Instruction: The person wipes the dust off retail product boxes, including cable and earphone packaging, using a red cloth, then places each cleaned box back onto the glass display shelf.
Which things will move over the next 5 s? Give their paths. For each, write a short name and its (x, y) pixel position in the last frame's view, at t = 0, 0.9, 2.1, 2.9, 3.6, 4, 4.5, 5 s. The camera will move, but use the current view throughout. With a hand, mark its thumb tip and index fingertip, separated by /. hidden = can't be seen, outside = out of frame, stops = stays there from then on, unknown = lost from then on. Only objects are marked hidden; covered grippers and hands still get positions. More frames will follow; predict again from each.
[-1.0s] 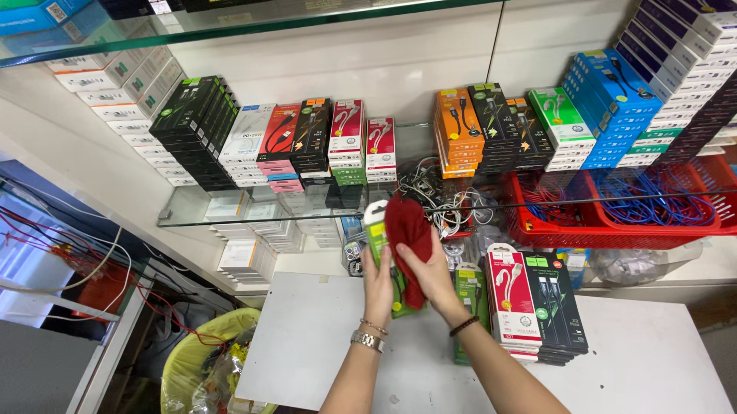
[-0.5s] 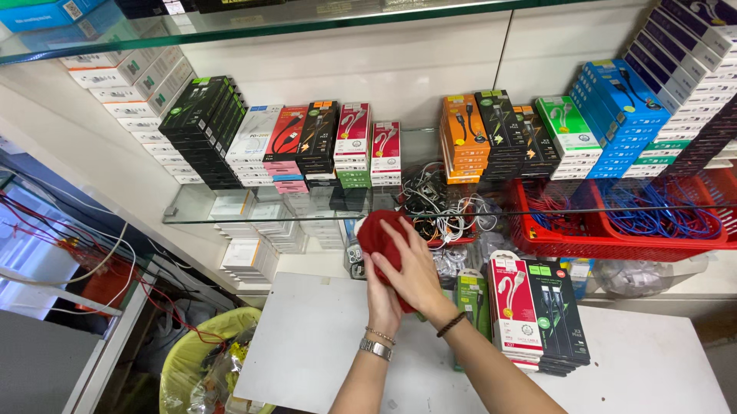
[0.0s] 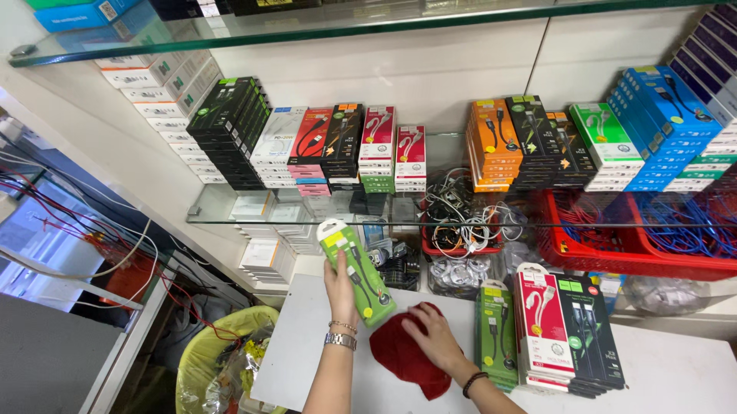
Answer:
red cloth: (405, 351) (415, 334) (551, 273) (524, 243) (454, 262) (416, 321) (428, 334) (428, 334)
green cable box: (357, 274) (383, 134) (377, 130) stops
red and white cable box: (544, 319) (544, 319) (546, 337) (482, 302) (434, 282) (359, 263) (421, 180) (415, 148)
left hand: (338, 253)/(346, 249) (383, 174)/(372, 152) (537, 318)/(516, 296) (479, 301)/(471, 286) (425, 279)/(422, 276) (348, 257)/(356, 258) (391, 187)/(378, 156) (388, 187)/(389, 156)
right hand: (402, 322)/(408, 302) (388, 173)/(398, 139) (546, 266)/(555, 244) (515, 230)/(516, 226) (456, 245)/(451, 241) (407, 309)/(415, 292) (430, 212)/(440, 186) (412, 199)/(416, 166)

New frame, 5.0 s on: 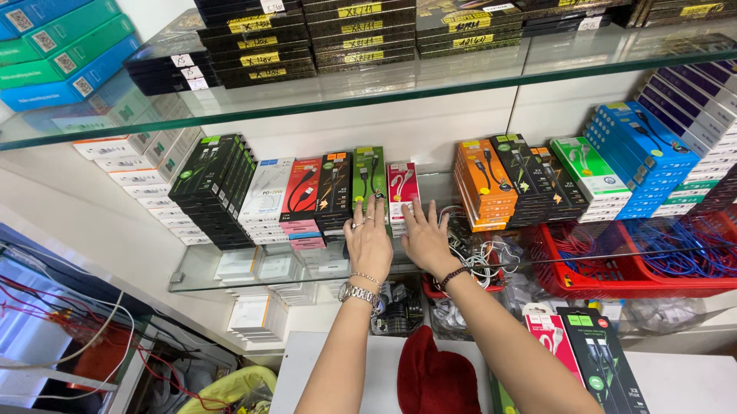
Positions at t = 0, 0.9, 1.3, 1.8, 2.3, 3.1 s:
red cloth: (436, 377) (466, 347) (538, 314) (478, 316) (455, 291) (435, 394)
red and white cable box: (553, 343) (553, 343) (549, 377) (483, 360) (454, 344) (382, 295)
left hand: (380, 230)/(379, 200) (413, 319)/(399, 305) (529, 351)/(512, 338) (453, 310)/(457, 301) (447, 327)/(441, 304) (370, 272)/(362, 265)
right hand: (404, 239)/(404, 206) (466, 339)/(467, 316) (534, 303)/(539, 282) (461, 316)/(472, 288) (451, 271)/(454, 259) (414, 328)/(413, 304)

